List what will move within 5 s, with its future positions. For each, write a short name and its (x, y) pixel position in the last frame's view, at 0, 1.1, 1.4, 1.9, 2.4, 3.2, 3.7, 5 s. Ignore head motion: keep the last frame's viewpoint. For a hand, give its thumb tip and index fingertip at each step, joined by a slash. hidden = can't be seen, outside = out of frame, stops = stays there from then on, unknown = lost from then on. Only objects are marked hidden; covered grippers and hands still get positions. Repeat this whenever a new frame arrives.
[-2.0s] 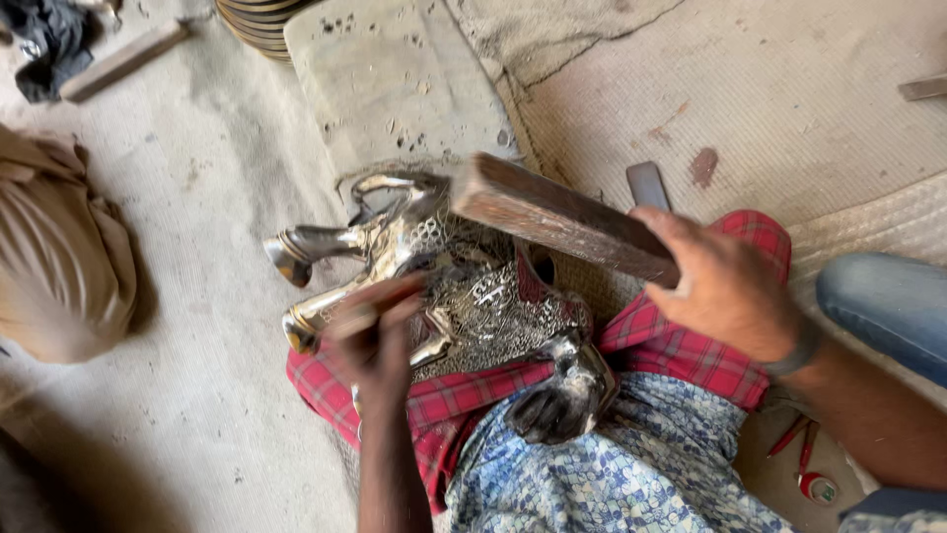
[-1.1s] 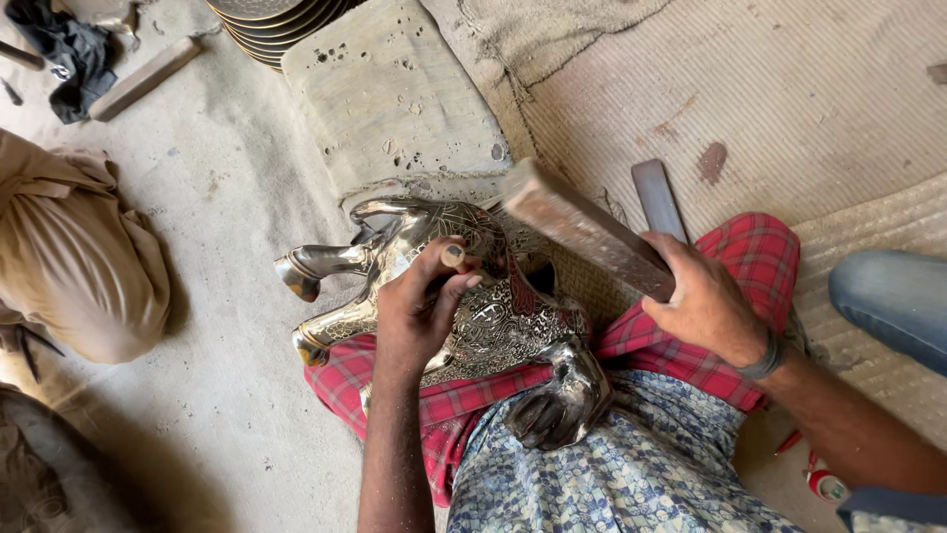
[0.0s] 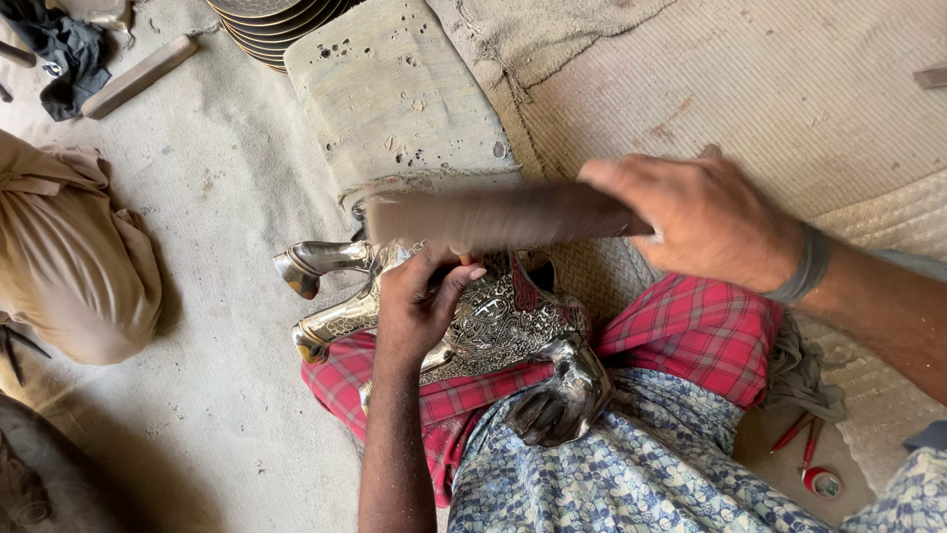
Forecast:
dark wooden striking bar: (533, 213) (546, 205) (536, 176) (542, 192) (557, 225) (524, 149) (544, 176) (569, 197)
small orange-handled chisel: (465, 258) (464, 253) (463, 246) (440, 240) (434, 241) (451, 234) (452, 233) (478, 231)
left hand: (477, 270)/(462, 240) (476, 269)/(458, 220) (475, 267)/(460, 220) (453, 254)/(431, 228) (459, 255)/(416, 216) (471, 256)/(437, 216) (468, 254)/(431, 206) (490, 256)/(470, 205)
right hand: (620, 214)/(585, 175) (615, 201)/(582, 170) (621, 222)/(600, 158) (637, 240)/(611, 173) (612, 311)/(584, 221) (631, 205)/(598, 127) (653, 217)/(608, 138) (643, 232)/(610, 179)

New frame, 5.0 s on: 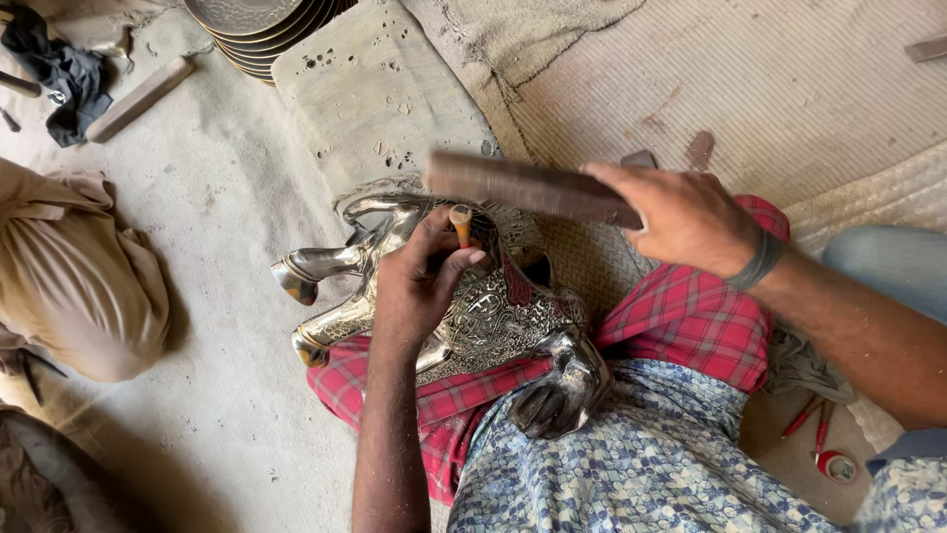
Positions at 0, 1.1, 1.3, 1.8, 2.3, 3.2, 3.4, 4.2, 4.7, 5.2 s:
dark wooden striking bar: (555, 192) (570, 97) (530, 136) (536, 140) (552, 173) (487, 164) (400, 62) (352, 118) (378, 127) (391, 90)
small orange-handled chisel: (463, 231) (463, 229) (460, 231) (456, 230) (435, 225) (410, 235) (408, 232) (408, 229) (412, 228) (416, 232)
left hand: (478, 255)/(454, 206) (477, 254)/(454, 208) (476, 253)/(454, 207) (473, 250)/(445, 202) (450, 243)/(424, 204) (439, 248)/(382, 218) (438, 247)/(379, 220) (435, 245)/(383, 217) (437, 245)/(391, 216) (443, 246)/(399, 215)
right hand: (630, 222)/(593, 172) (598, 203)/(594, 145) (608, 209)/(584, 142) (614, 209)/(590, 138) (630, 234)/(610, 167) (579, 179)/(534, 121) (497, 160)/(427, 72) (500, 168)/(419, 99) (526, 168)/(450, 107) (545, 178)/(473, 107)

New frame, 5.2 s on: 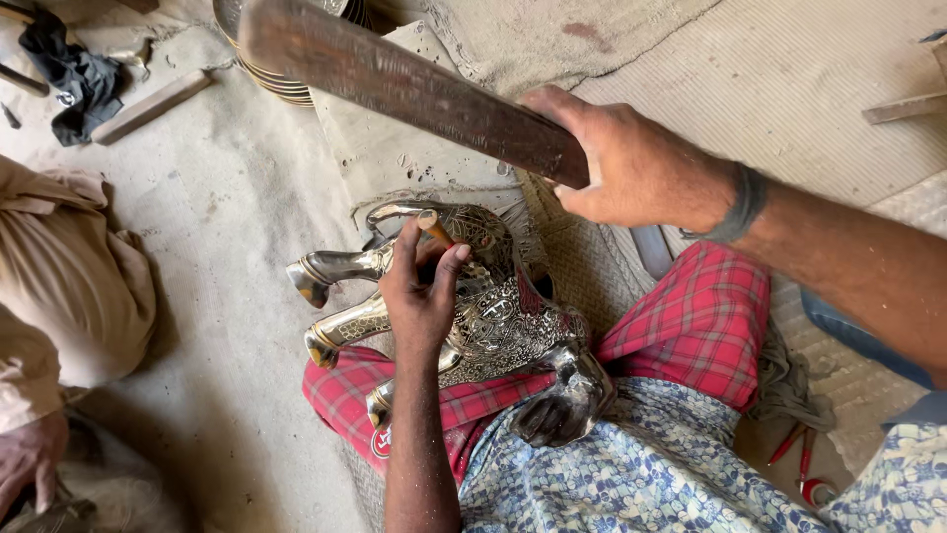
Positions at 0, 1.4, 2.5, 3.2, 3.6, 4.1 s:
dark wooden striking bar: (441, 98) (504, 178) (467, 153) (394, 76) (468, 165) (528, 169)
small orange-handled chisel: (440, 234) (437, 234) (428, 228) (412, 238) (413, 239) (407, 252)
left hand: (463, 249)/(425, 217) (460, 250)/(424, 217) (454, 245)/(411, 212) (440, 250)/(391, 226) stops
right hand: (569, 187)/(513, 118) (606, 199)/(548, 139) (563, 161)/(504, 108) (534, 169)/(474, 88) (521, 153)/(440, 112) (602, 178)/(547, 129)

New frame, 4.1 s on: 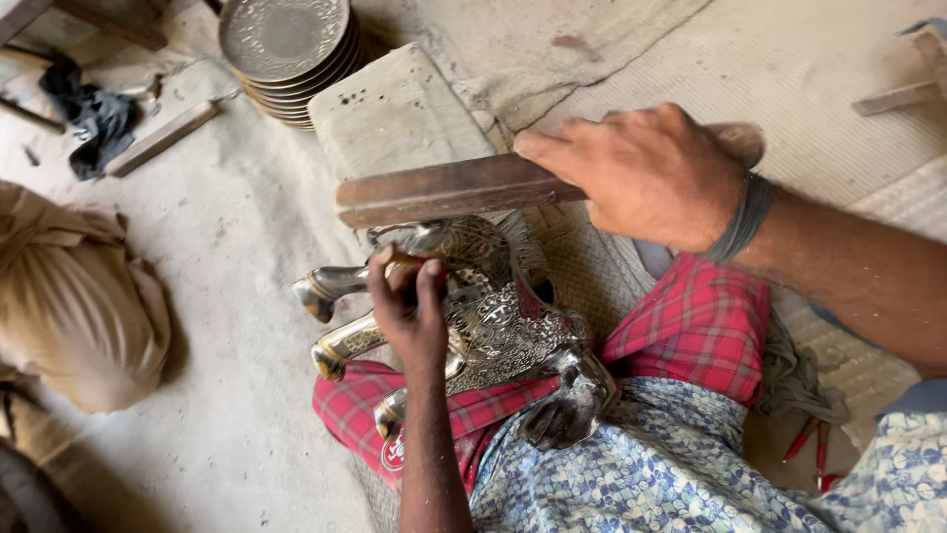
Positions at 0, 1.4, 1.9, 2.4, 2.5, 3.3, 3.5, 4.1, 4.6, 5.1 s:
dark wooden striking bar: (525, 178) (576, 200) (539, 197) (506, 217) (575, 202) (557, 239) (551, 247) (591, 232) (563, 204) (562, 207)
small orange-handled chisel: (410, 262) (440, 256) (449, 262) (449, 264) (448, 258) hidden hidden (461, 257) (466, 255) (445, 251)
left hand: (436, 262)/(392, 240) (461, 267)/(423, 240) (461, 267)/(433, 244) (465, 267)/(445, 260) (466, 273)/(442, 254) (479, 281)/(464, 269) (474, 282)/(460, 272) (478, 267)/(450, 237) (479, 263)/(456, 234) (466, 258)/(436, 233)
right hand: (597, 184)/(542, 138) (624, 205)/(564, 157) (589, 200)/(532, 149) (604, 217)/(553, 174) (631, 204)/(585, 160) (617, 220)/(573, 185) (629, 225)/(587, 188) (644, 239)/(603, 189) (601, 200)/(559, 156) (634, 230)/(586, 173)

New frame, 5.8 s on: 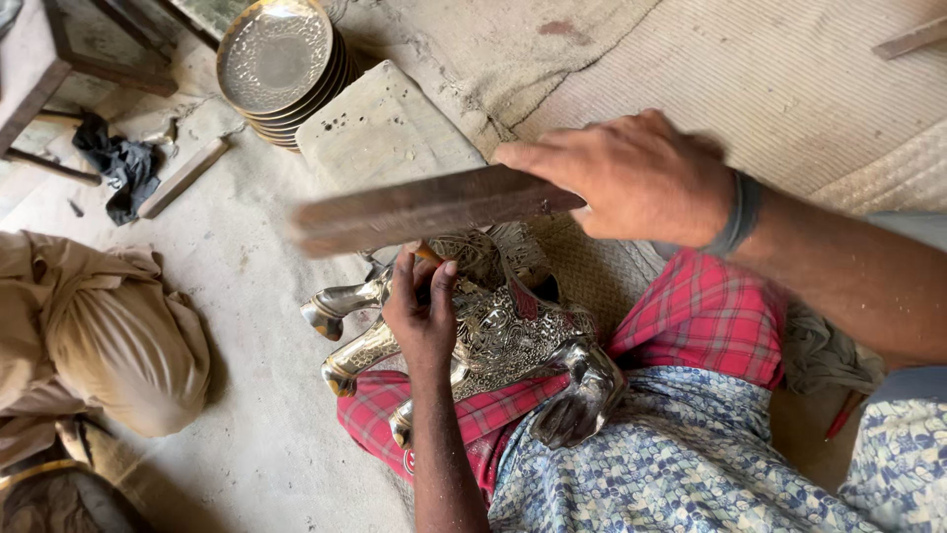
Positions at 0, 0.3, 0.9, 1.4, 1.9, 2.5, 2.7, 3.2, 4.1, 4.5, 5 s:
dark wooden striking bar: (488, 195) (447, 144) (492, 194) (538, 248) (502, 220) (544, 210) (535, 197) (514, 248) (503, 247) (522, 284) (584, 291)
small orange-handled chisel: (429, 255) (427, 259) (422, 257) (440, 270) (456, 274) (462, 281) (470, 282) hidden hidden hidden (367, 454)
left hand: (448, 267)/(415, 241) (450, 268)/(410, 246) (448, 267)/(404, 245) (462, 280)/(431, 256) (474, 278)/(454, 258) (477, 281)/(460, 263) (485, 288)/(467, 268) (475, 291)/(468, 280) (476, 294)/(460, 284) (472, 297)/(470, 298) (383, 455)/(361, 446)
right hand: (573, 194)/(509, 150) (548, 187)/(501, 122) (551, 183)/(485, 143) (594, 277)/(571, 223) (605, 212)/(560, 171) (626, 237)/(585, 178) (603, 236)/(581, 185) (609, 230)/(575, 201) (604, 226)/(570, 192) (624, 238)/(576, 215) (620, 333)/(617, 279)

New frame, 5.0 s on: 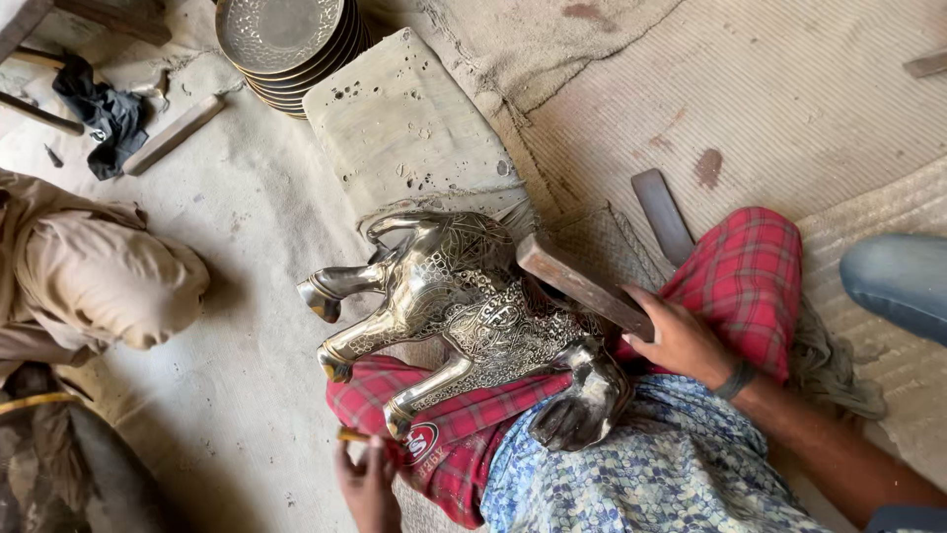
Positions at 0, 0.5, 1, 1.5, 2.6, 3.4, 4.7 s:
dark wooden striking bar: (589, 290) (596, 243) (514, 185) (361, 155) (388, 151) (433, 124) (571, 208)
small orange-handled chisel: (357, 437) (351, 348) (413, 250) (412, 241) (413, 245) (420, 249) (420, 268)
left hand: (373, 439)/(351, 428) (381, 345)/(337, 334) (447, 266)/(387, 229) (445, 260)/(400, 225) (441, 260)/(405, 228) (449, 266)/(414, 231) (449, 276)/(405, 247)
right hand: (622, 336)/(624, 282) (612, 329)/(619, 270) (605, 219)/(569, 162) (503, 179)/(417, 117) (522, 189)/(453, 124) (557, 189)/(492, 107) (656, 220)/(600, 165)

